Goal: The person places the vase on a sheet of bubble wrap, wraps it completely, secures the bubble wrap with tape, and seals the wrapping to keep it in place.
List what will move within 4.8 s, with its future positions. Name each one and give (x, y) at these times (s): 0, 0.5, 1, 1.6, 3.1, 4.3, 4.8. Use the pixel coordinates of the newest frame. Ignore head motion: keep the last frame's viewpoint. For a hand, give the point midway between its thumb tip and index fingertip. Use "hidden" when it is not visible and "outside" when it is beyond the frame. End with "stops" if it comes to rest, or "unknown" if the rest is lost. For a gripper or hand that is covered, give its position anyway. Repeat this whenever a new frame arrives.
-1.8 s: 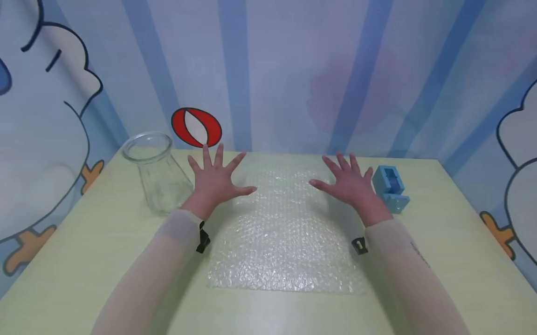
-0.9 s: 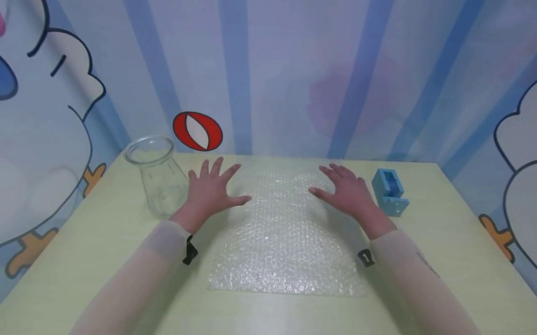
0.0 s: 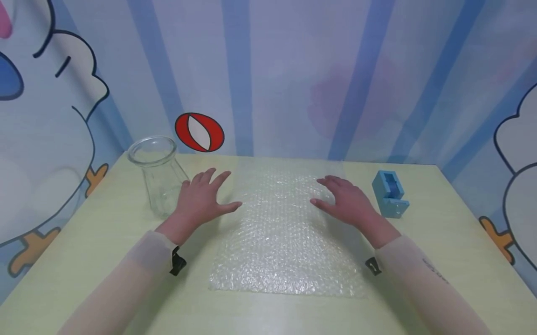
left hand: (235, 187) (228, 191) (213, 192) (191, 196) (161, 181) (171, 181) (171, 184)

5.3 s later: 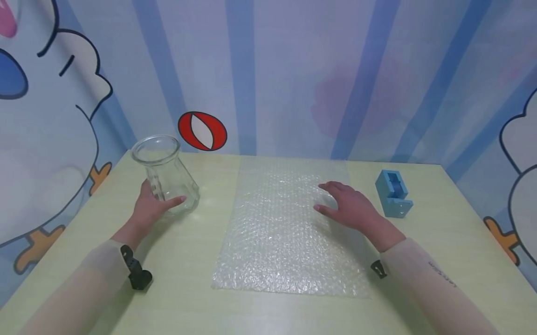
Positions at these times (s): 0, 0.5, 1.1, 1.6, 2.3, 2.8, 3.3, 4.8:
clear glass vase: (167, 177) (167, 177) (164, 169) (165, 163) (192, 169) (209, 170) (223, 171) (266, 186)
left hand: (175, 183) (175, 183) (170, 174) (170, 170) (190, 177) (203, 179) (212, 181) (244, 189)

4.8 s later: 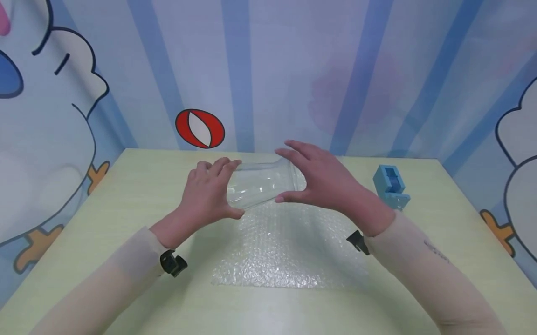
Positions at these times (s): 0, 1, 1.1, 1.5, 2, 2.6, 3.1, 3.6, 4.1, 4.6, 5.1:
clear glass vase: (263, 182) (273, 189) (274, 190) (279, 198) (283, 211) (283, 223) (284, 229) stops
left hand: (243, 185) (260, 186) (261, 187) (266, 195) (271, 207) (271, 218) (272, 224) stops
right hand: (277, 176) (276, 191) (278, 192) (284, 197) (289, 208) (289, 218) (290, 224) (290, 228) stops

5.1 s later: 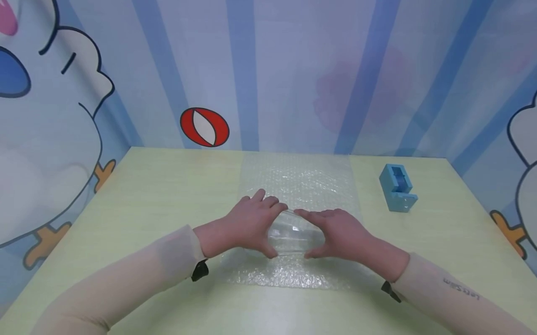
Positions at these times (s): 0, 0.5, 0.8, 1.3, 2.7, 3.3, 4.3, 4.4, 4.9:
left hand: (280, 226) (281, 226) (281, 227) (250, 233) (248, 262) (255, 248) (265, 219) (265, 219) (269, 221)
right hand: (298, 229) (298, 228) (298, 228) (298, 228) (298, 227) (298, 225) (315, 237) (321, 240) (323, 232)

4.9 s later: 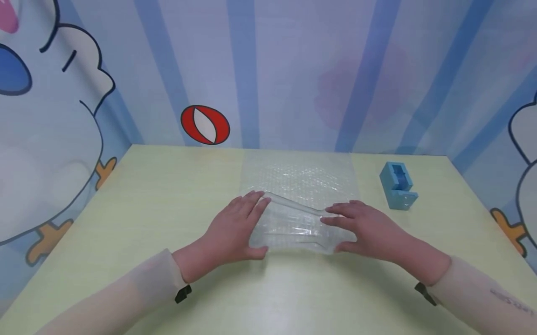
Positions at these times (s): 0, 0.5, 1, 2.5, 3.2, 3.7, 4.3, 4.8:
clear glass vase: (293, 223) (292, 223) (292, 220) (293, 216) stops
left hand: (269, 219) (271, 214) (271, 214) (273, 210) (277, 204) (278, 202) stops
right hand: (323, 230) (320, 228) (321, 222) (301, 208) (305, 199) (304, 200) (303, 204) (304, 216)

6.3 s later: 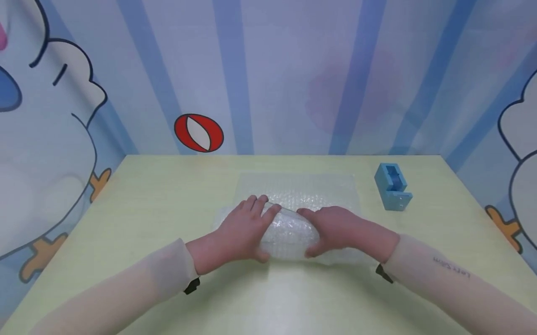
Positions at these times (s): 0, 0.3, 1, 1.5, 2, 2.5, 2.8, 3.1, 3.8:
clear glass vase: (289, 234) (289, 235) (290, 228) (289, 226) stops
left hand: (274, 228) (278, 229) (278, 223) (277, 218) (271, 221) (271, 217) stops
right hand: (298, 229) (298, 229) (303, 231) (301, 226) (301, 221) (298, 218) (297, 221) (297, 216) (296, 216)

